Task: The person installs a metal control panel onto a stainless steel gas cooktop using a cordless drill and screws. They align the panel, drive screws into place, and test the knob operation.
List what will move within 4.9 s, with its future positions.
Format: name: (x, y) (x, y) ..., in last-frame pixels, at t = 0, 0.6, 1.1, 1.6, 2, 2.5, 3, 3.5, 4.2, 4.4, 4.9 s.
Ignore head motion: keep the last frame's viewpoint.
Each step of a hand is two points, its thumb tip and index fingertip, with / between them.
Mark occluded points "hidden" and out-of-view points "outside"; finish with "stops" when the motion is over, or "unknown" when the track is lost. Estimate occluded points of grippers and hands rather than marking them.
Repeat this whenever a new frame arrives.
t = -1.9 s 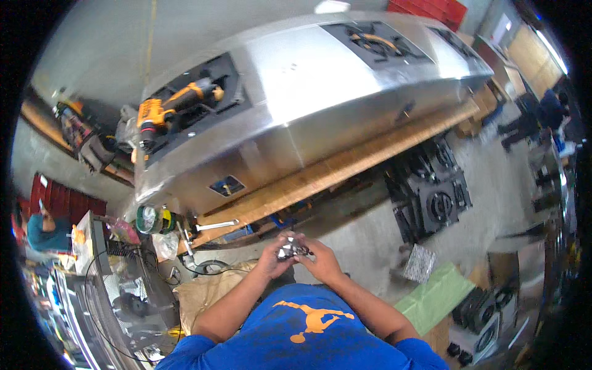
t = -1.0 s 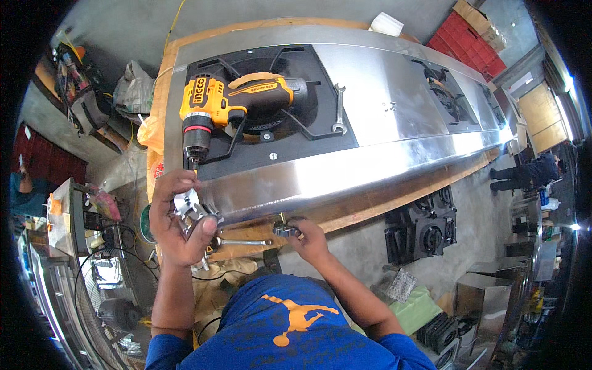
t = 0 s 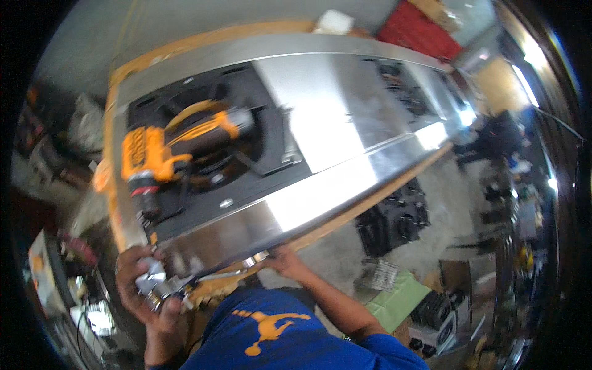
chrome control knob: (257, 258) (247, 251) (241, 250) (244, 249) (251, 251) (249, 250) (248, 251) (248, 254) (301, 251) (323, 249) (390, 238)
chrome control knob: (165, 292) hidden hidden hidden hidden hidden hidden hidden (268, 295) (318, 281) (397, 217)
chrome control knob: (151, 276) hidden hidden hidden hidden hidden hidden hidden hidden (301, 272) (411, 205)
left hand: (180, 304)/(141, 260) (169, 286)/(133, 246) (195, 251)/(157, 207) (193, 250)/(156, 203) (177, 270)/(140, 228) (172, 275)/(135, 235) (178, 273)/(142, 237) (185, 274)/(150, 244) (277, 295)/(261, 274) (325, 291)/(317, 255) (426, 222)/(409, 193)
right hand: (256, 263)/(255, 258) (243, 259)/(240, 256) (235, 253)/(238, 243) (234, 258)/(235, 247) (245, 263)/(245, 246) (244, 261)/(244, 245) (246, 259)/(247, 246) (248, 258)/(248, 248) (293, 310)/(276, 275) (321, 304)/(307, 270) (402, 226)/(393, 213)

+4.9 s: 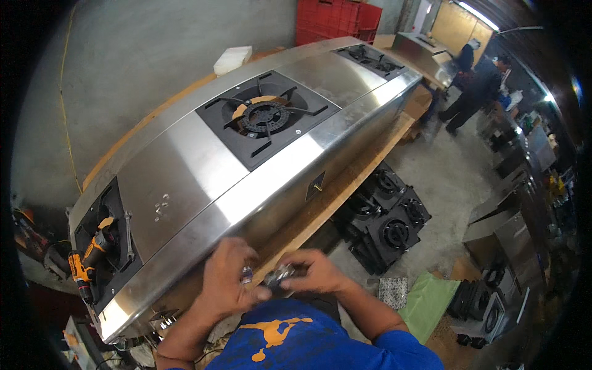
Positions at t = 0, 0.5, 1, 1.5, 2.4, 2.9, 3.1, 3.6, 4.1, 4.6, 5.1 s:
chrome control knob: (279, 276) (323, 207) (321, 206) (326, 209) hidden hidden hidden hidden hidden (320, 208) (315, 203)
chrome control knob: (246, 274) (270, 146) (259, 145) (259, 144) (259, 144) (259, 145) (259, 144) (265, 144) (265, 144) (263, 142) (259, 141)
left hand: (279, 291)/(251, 256) (288, 145)/(278, 137) (278, 142)/(266, 140) (277, 141)/(266, 140) (277, 142)/(266, 140) (277, 142)/(266, 141) (278, 141)/(267, 139) (280, 139)/(270, 139) (279, 139)/(271, 139) (276, 139)/(269, 138) (273, 139)/(265, 137)
right hand: (284, 286)/(277, 270) (326, 212)/(323, 202) (329, 209)/(325, 201) (332, 211)/(325, 204) (329, 209)/(322, 200) (329, 211)/(328, 206) (328, 211)/(326, 206) (330, 208)/(324, 199) (327, 210)/(322, 196) (323, 208)/(321, 202) (320, 207)/(321, 202)

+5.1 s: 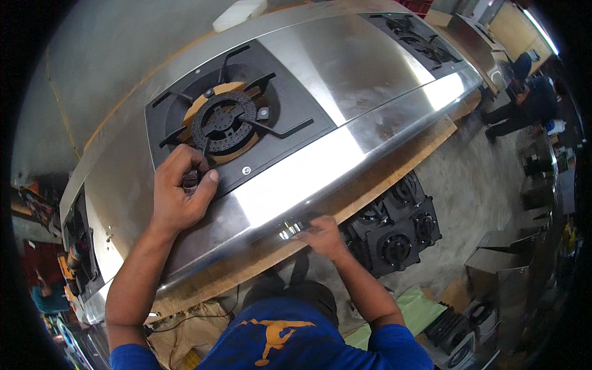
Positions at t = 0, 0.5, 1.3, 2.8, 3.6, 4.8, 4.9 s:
chrome control knob: (191, 180) (220, 221) (441, 143) (434, 135) (435, 136) (447, 125) (448, 124)
left hand: (213, 175)/(201, 171) (254, 247)/(233, 188) (445, 111)/(447, 78) (453, 98)/(448, 85) (454, 98)/(450, 85) (117, 237)/(108, 232) (110, 251)/(102, 247)
right hand: (295, 237)/(299, 229) (293, 240)/(287, 209) (448, 145)/(448, 136) (440, 134)/(440, 128) (437, 130)/(439, 128) (446, 98)/(447, 88) (420, 99)/(415, 89)

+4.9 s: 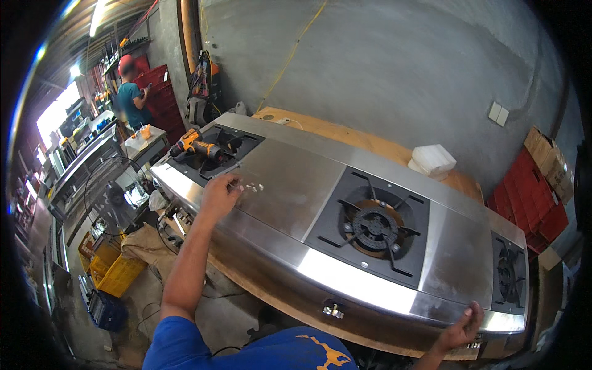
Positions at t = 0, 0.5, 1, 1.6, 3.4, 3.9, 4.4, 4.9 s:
yellow cordless drill: (196, 145) (196, 145) (196, 145) (196, 145) (196, 145) (196, 145) (208, 144) (212, 122)
small screws: hidden hidden hidden hidden hidden (151, 200) (155, 207) (156, 219)
left hand: (243, 190)/(240, 181) (246, 195)/(247, 190) (250, 194)/(249, 191) (255, 193)/(255, 188) (149, 197)/(153, 196) (147, 208)/(153, 205) (153, 206)/(155, 204) (153, 218)/(156, 217)
right hand: (469, 313)/(472, 305) (303, 242)/(307, 237) (290, 239)/(295, 231) (284, 245)/(287, 236) (153, 201)/(152, 193) (148, 208)/(144, 199) (205, 151)/(218, 138) (203, 138)/(219, 123)

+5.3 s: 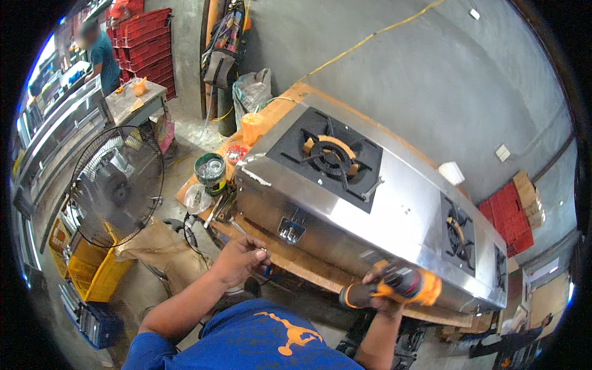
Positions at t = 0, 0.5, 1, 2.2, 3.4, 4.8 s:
yellow cordless drill: (402, 286) (310, 330) (285, 324) (256, 291) (264, 285) (266, 280)
small screws: (265, 252) (276, 279) (261, 259) (279, 251) hidden hidden
left hand: (261, 253)/(261, 246) (271, 270)/(272, 267) (254, 250)/(260, 249) (280, 244)/(281, 248) (286, 232)/(289, 237) (285, 233)/(289, 239)
right hand: (373, 300)/(375, 271) (296, 337)/(310, 320) (271, 324)/(285, 313) (254, 293)/(273, 283) (264, 288)/(280, 277) (276, 287)/(283, 273)

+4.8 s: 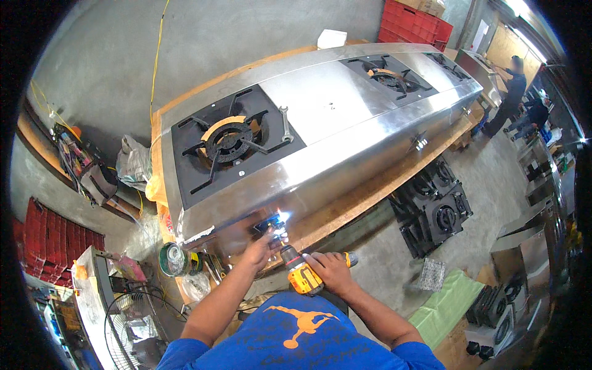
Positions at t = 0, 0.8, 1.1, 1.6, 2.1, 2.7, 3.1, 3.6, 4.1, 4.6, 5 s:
yellow cordless drill: (303, 274) (305, 274) (304, 274) (330, 296) (330, 314) (343, 315) (333, 310) (325, 307) (331, 276) (328, 283) (339, 275)
left hand: (271, 228)/(279, 228) (271, 226)/(279, 226) (271, 226)/(279, 227) (314, 273)/(331, 256) (281, 257)/(317, 281) (299, 317)/(317, 287) (300, 317)/(311, 295) (293, 312)/(303, 291) (303, 263)/(311, 250) (302, 265)/(309, 256) (312, 263)/(319, 250)
right hand: (315, 270)/(306, 255) (316, 269)/(307, 254) (317, 272)/(309, 257) (339, 286)/(335, 273) (329, 298)/(328, 287) (348, 313)/(337, 290) (335, 319)/(325, 293) (331, 309)/(325, 284) (314, 294)/(327, 258) (320, 294)/(327, 263) (325, 290)/(331, 263)

